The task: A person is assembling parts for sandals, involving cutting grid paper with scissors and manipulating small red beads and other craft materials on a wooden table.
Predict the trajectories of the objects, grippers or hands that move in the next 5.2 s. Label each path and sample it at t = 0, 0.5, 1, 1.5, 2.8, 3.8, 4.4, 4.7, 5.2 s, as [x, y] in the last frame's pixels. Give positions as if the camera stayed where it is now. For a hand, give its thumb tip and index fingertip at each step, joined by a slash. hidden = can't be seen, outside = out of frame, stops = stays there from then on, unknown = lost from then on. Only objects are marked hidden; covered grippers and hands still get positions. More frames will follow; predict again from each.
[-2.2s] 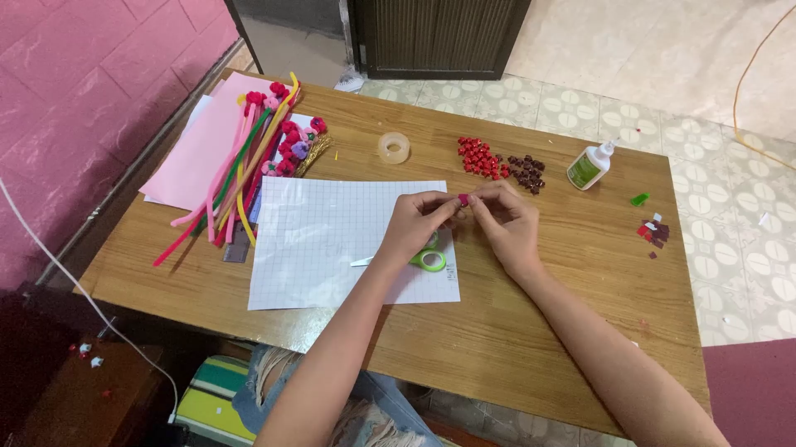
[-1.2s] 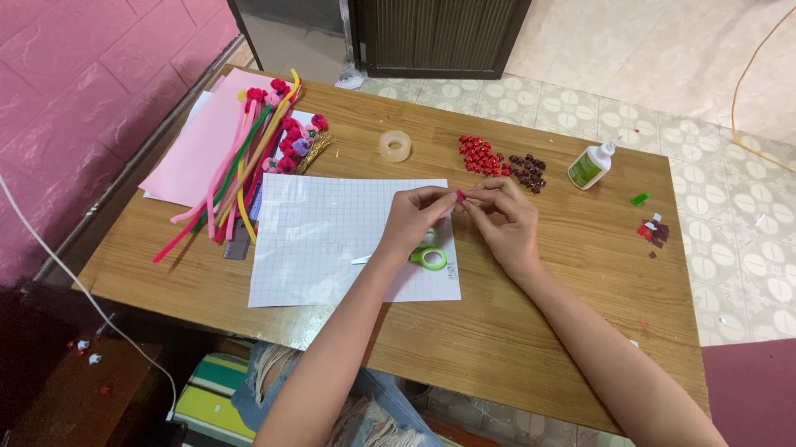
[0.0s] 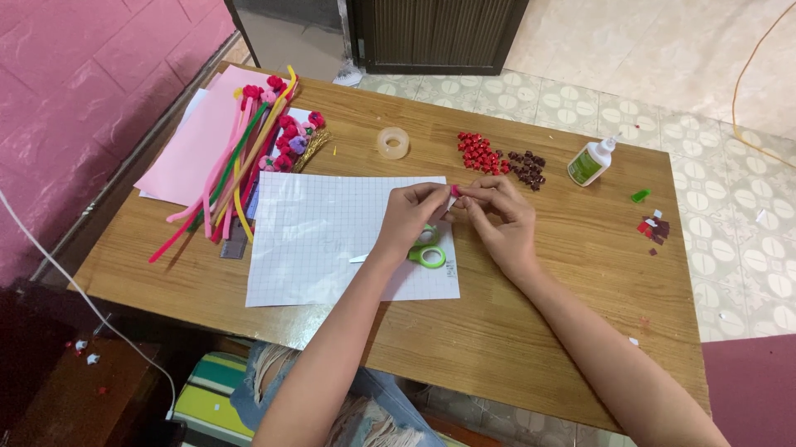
right hand: [466, 204]/[460, 191] [471, 200]/[463, 188] [473, 197]/[466, 188] [474, 195]/[472, 187] [466, 205]/[463, 192] [475, 198]/[471, 186] [477, 199]/[478, 173] [465, 203]/[467, 191] [469, 200]/[469, 189]

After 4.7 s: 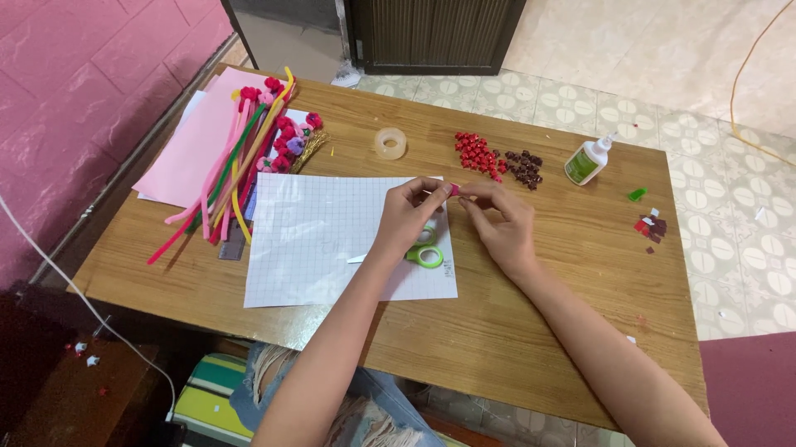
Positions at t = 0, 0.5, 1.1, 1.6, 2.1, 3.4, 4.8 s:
left hand: [449, 189]/[451, 191] [451, 194]/[449, 197] stops
right hand: [463, 202]/[464, 190] [466, 199]/[466, 189] [473, 197]/[475, 184] [483, 187]/[470, 180] [470, 197]/[471, 193] [476, 192]/[471, 191] [469, 199]/[465, 188]

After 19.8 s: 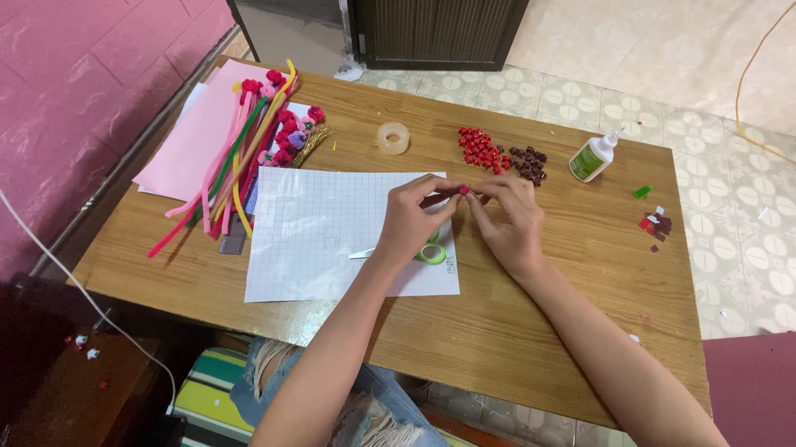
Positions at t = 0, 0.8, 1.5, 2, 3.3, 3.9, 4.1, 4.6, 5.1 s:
pink folded paper star: [464, 190] [458, 201] [461, 191] [461, 199] [466, 194] [535, 156] [515, 172] [512, 180] [506, 169]
left hand: [457, 200]/[461, 184] [454, 213]/[460, 199] [448, 194]/[451, 184] [444, 204]/[453, 189] [462, 206]/[464, 186] [445, 182]/[442, 154] [435, 181]/[438, 155] [427, 177]/[432, 154] [360, 171]/[359, 151]
right hand: [471, 198]/[476, 190] [465, 212]/[466, 201] [473, 196]/[475, 188] [469, 206]/[469, 197] [473, 198]/[478, 191] [535, 164]/[547, 162] [518, 181]/[525, 177] [519, 185]/[524, 181] [473, 205]/[471, 197]

